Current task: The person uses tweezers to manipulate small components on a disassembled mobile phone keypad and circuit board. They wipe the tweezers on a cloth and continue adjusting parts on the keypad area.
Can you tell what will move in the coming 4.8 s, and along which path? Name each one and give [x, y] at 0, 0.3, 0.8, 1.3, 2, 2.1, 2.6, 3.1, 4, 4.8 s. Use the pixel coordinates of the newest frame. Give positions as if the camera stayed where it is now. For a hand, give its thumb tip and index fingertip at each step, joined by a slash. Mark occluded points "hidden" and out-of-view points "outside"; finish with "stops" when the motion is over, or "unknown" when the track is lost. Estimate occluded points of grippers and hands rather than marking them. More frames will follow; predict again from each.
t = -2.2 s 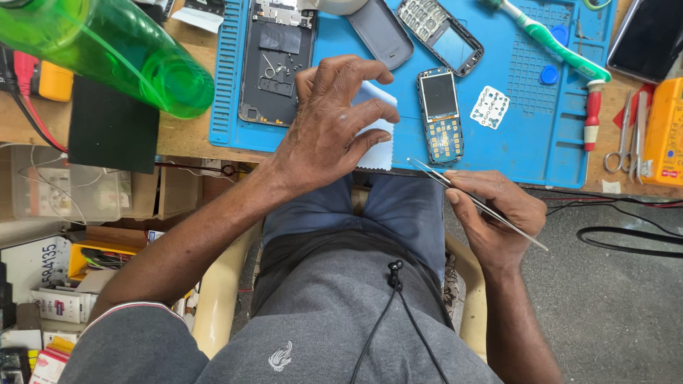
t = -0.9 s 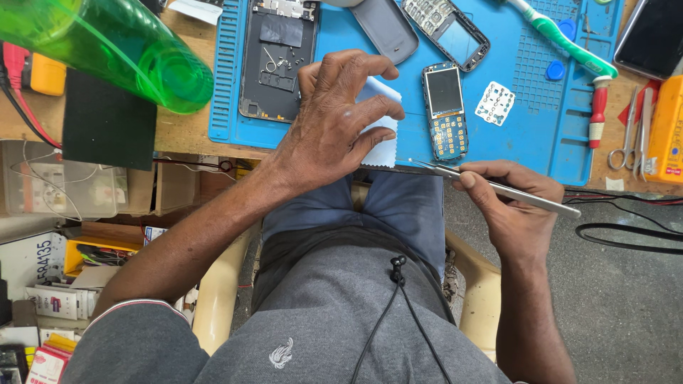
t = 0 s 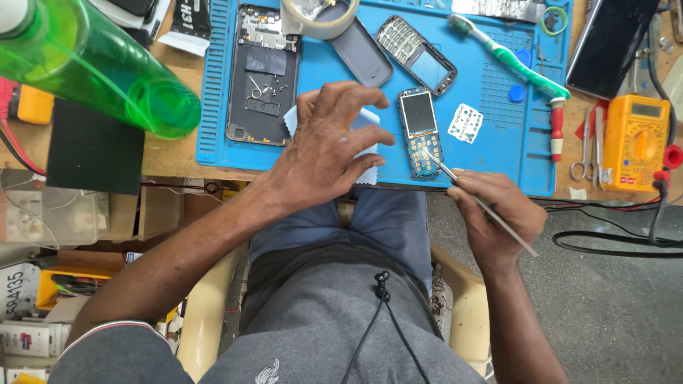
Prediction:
long metal tweezers: [480, 203] [463, 210] [456, 207] [478, 212] [464, 208] stops
left hand: [380, 168]/[387, 147] [401, 172]/[409, 152] [405, 178]/[412, 156] [406, 177]/[411, 154] [403, 173]/[413, 143] [403, 173]/[413, 143] [403, 174]/[414, 145] [401, 176]/[412, 151] [405, 178]/[411, 156] [405, 180]/[411, 155]
right hand: [451, 186]/[462, 178] [438, 196]/[449, 187] [431, 197]/[439, 187] [447, 195]/[460, 184] [436, 195]/[449, 183] [434, 194]/[448, 182] [438, 193]/[451, 181] [437, 191]/[451, 179] [439, 192]/[454, 181] [439, 192]/[456, 183]

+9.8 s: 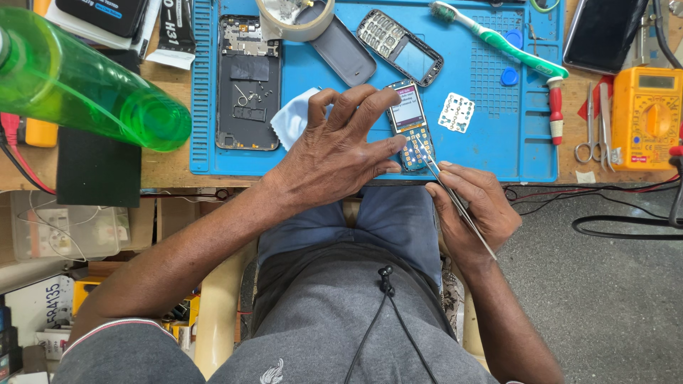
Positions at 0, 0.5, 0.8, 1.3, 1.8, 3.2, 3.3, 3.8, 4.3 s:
long metal tweezers: [456, 199] [456, 200] [460, 197] [471, 197] [462, 198] [532, 132] [530, 132] [524, 131] [522, 132]
left hand: [397, 177]/[396, 145] [397, 176]/[400, 144] [399, 176]/[400, 144] [398, 176]/[402, 145] [395, 177]/[402, 148] [392, 161]/[386, 123] stops
right hand: [425, 186]/[442, 175] [426, 185]/[441, 174] [430, 184]/[446, 172] [442, 181]/[458, 170] [435, 185]/[452, 173] [493, 128]/[491, 127] [491, 129]/[489, 127] [487, 129]/[486, 126] [483, 131]/[485, 126]

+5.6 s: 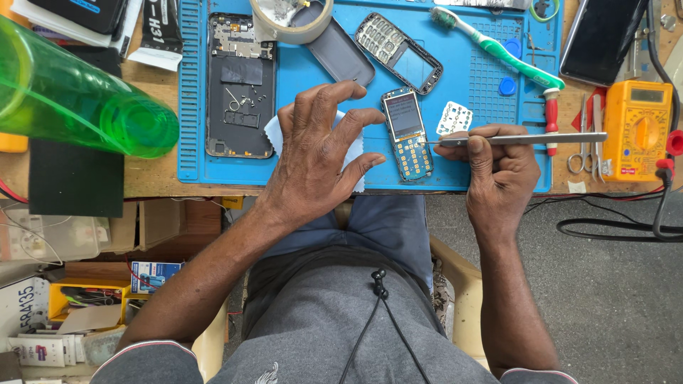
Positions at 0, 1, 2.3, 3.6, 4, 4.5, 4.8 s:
long metal tweezers: [512, 140] [511, 140] [515, 140] [515, 141] [513, 141] [519, 141] [570, 160]
left hand: [385, 167]/[381, 126] [397, 176]/[401, 144] [406, 180]/[411, 147] [407, 180]/[414, 146] [406, 180]/[413, 149] [408, 179]/[416, 146] [375, 133]/[366, 114]
right hand: [476, 138]/[477, 132] [475, 139]/[477, 133] [477, 138]/[479, 133] [478, 138]/[480, 133] [476, 138]/[477, 132] [480, 138]/[482, 133] [550, 149]/[551, 140]

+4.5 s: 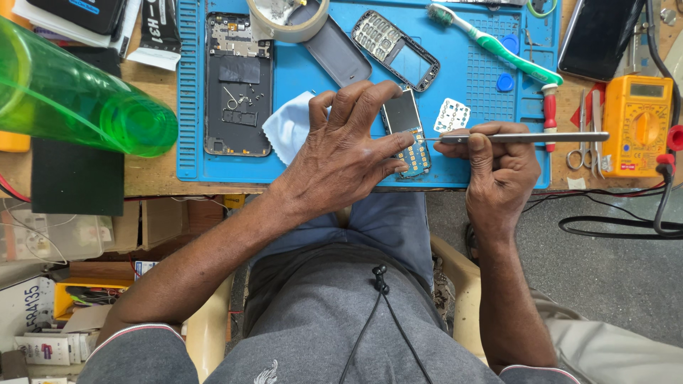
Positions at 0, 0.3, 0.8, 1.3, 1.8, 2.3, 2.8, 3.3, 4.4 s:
long metal tweezers: [514, 138] [566, 157] [541, 178] [537, 172] [536, 166] [395, 174] [385, 178] [442, 201] [423, 186]
light blue cleaning cloth: [290, 128] [290, 128] [290, 128] [290, 128] [290, 128] [290, 128] [311, 138] stops
left hand: [404, 177]/[411, 145] [369, 132]/[359, 112] [371, 149]/[364, 125] [385, 154]/[385, 127] [402, 139]/[416, 114] [293, 183]/[287, 159] [305, 164]/[314, 147] [300, 196]/[324, 162] [288, 162]/[300, 155]
right hand: [475, 136]/[477, 131] [546, 146]/[547, 137] [503, 159]/[514, 151] [498, 153]/[504, 147] [497, 149]/[504, 145] [358, 170]/[363, 159] [351, 174]/[357, 162] [400, 183]/[409, 174] [383, 174]/[390, 159]

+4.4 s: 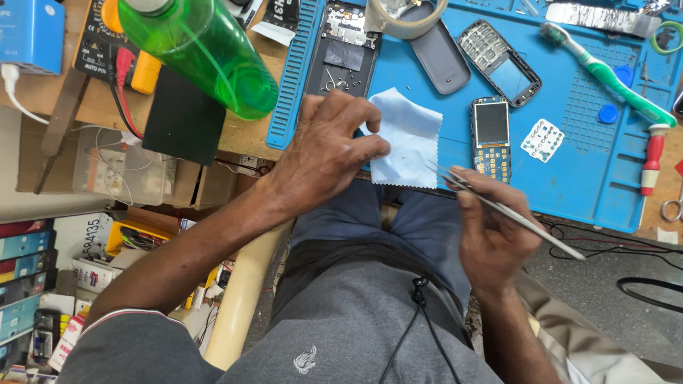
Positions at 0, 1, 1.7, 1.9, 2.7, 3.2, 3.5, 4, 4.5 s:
long metal tweezers: [506, 211] [471, 200] [473, 203] [475, 206] [486, 202] [404, 163] [382, 158] [385, 159] [420, 168]
light blue cleaning cloth: [404, 138] [394, 138] [398, 138] [397, 138] [378, 136] stops
left hand: [368, 155]/[383, 152] [362, 166]/[370, 150] [371, 179]/[376, 171] [372, 181]/[378, 172] [339, 180]/[334, 148] [313, 146]/[306, 130] [299, 155]/[290, 137] [301, 163]/[288, 138] [301, 162]/[289, 136]
right hand: [464, 190]/[475, 176] [436, 184]/[445, 170] [438, 185]/[447, 172] [441, 187]/[450, 174] [449, 183]/[459, 176] [368, 157]/[373, 138] [349, 149]/[353, 135] [355, 149]/[359, 137] [385, 154]/[391, 140]

